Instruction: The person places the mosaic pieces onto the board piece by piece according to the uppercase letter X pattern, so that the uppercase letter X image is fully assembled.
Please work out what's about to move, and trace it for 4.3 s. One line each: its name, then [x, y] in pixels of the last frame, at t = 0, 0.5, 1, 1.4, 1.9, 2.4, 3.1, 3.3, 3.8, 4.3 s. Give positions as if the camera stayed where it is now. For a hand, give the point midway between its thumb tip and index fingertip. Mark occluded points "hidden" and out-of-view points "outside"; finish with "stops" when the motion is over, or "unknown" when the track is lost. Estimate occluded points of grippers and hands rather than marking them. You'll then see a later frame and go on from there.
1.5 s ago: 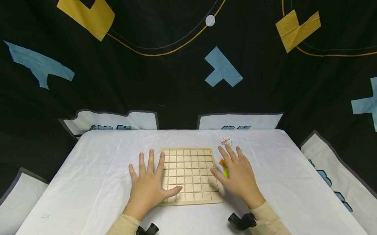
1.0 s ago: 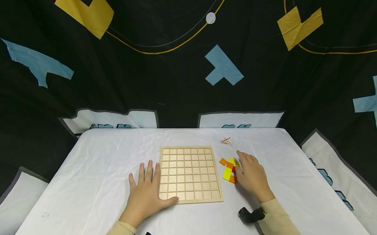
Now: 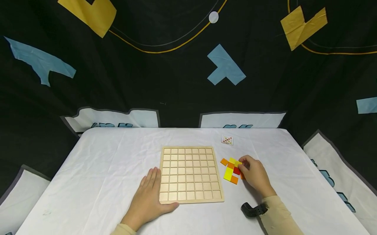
yellow square tile: [238, 164] [216, 157] [190, 155] [180, 154] [175, 155] stops
right hand: [233, 163] [212, 156] [186, 154] [176, 153] [172, 153] [170, 155] [186, 156] [203, 155] [226, 161] [227, 160]

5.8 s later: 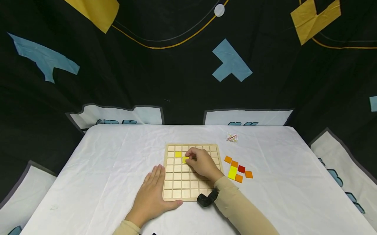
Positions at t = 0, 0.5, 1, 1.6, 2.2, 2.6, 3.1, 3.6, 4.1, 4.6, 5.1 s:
red square tile: [242, 169] [242, 169] [241, 169] [241, 169] [234, 163] [208, 165] [193, 166] stops
right hand: [181, 158] [183, 161] [210, 162] [236, 168] [228, 163] [204, 163] [189, 165] [188, 168] [199, 168] [225, 168] [226, 169]

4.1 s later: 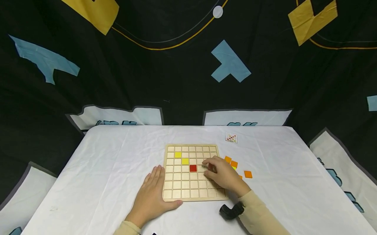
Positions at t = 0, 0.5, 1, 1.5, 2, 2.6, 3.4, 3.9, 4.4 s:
yellow square tile: [234, 168] [234, 168] [231, 169] [230, 168] [231, 167] [205, 172] [201, 176] stops
right hand: [199, 168] [225, 169] [226, 169] [225, 167] [224, 166] [200, 171] [196, 176] [212, 173] [227, 176]

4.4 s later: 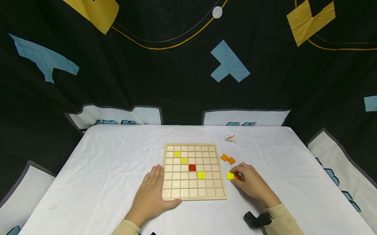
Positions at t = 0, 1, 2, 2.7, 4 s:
yellow square tile: [230, 176] [210, 182] stops
orange square tile: [231, 161] [231, 161] [231, 161] [232, 157] [205, 154]
right hand: [225, 176] [205, 181] [221, 163] [226, 156] [201, 155]

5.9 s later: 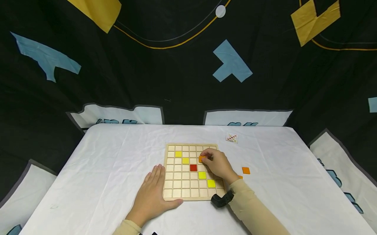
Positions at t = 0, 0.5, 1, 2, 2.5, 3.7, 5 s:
orange square tile: [246, 170] [246, 170] [246, 170] [244, 169] [227, 163] [185, 175] [185, 175]
right hand: [196, 157] [195, 160] [205, 162] [239, 169] [222, 162] [181, 174] [233, 174]

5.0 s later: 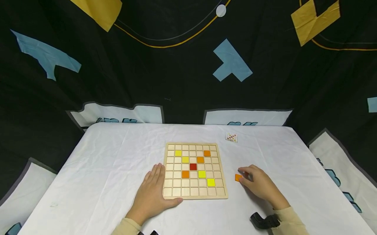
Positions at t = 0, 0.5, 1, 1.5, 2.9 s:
orange square tile: [238, 178] [232, 172] [199, 176] [181, 182] [177, 183]
right hand: [232, 173] [227, 172] [195, 175] [177, 181] [183, 179]

